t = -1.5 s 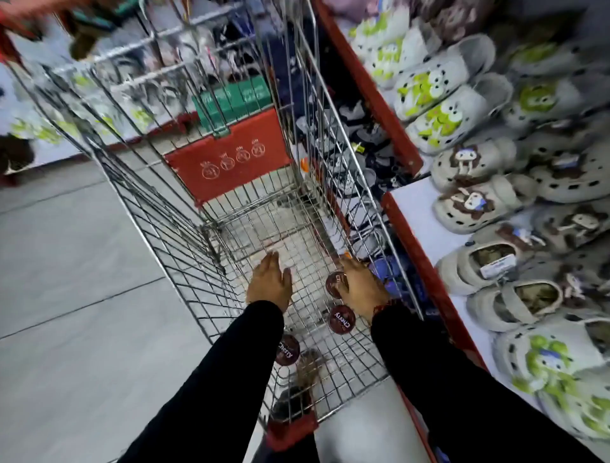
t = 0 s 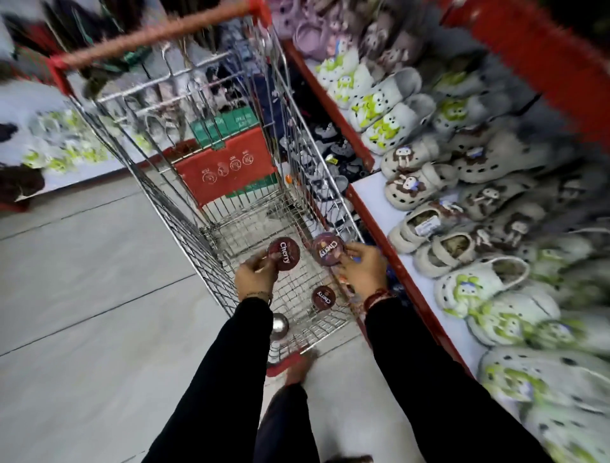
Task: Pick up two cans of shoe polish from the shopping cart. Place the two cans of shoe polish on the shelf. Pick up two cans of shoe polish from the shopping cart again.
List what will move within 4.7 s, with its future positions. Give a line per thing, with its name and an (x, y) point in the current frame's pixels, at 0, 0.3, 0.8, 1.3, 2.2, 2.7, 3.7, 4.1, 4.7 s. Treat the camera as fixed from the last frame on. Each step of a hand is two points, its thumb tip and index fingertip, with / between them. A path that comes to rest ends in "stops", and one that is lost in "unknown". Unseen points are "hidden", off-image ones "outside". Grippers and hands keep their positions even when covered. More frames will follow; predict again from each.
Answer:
round maroon Cherry shoe polish tin: (283, 253) (341, 225) outside outside outside stops
round maroon Cherry shoe polish tin: (327, 248) (408, 230) outside outside outside outside stops
round maroon Cherry shoe polish tin: (276, 327) hidden hidden hidden hidden hidden hidden hidden (289, 304)
left hand: (281, 254)/(272, 256) (332, 229)/(318, 221) outside outside unknown
right hand: (340, 255)/(345, 249) (423, 247)/(427, 234) outside outside unknown

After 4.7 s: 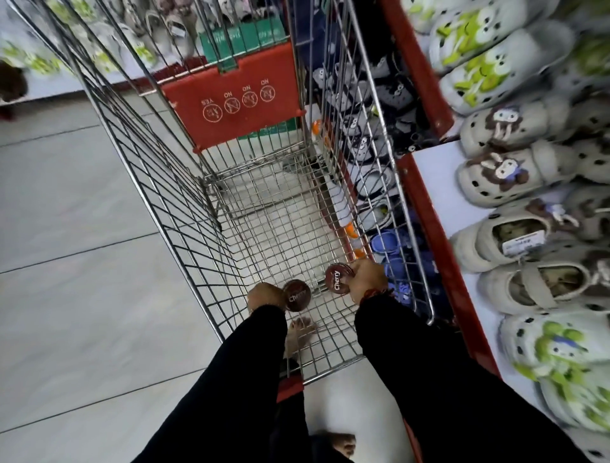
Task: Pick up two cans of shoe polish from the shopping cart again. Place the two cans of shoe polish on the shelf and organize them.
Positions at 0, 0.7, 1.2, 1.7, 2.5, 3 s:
round maroon Cherry shoe polish tin: (296, 295) (325, 244) hidden hidden hidden hidden
round maroon Cherry shoe polish tin: (338, 279) (435, 254) hidden hidden hidden hidden
left hand: (284, 291)/(279, 298) (310, 261)/(305, 258) unknown
right hand: (342, 280)/(350, 271) (457, 283)/(465, 268) unknown

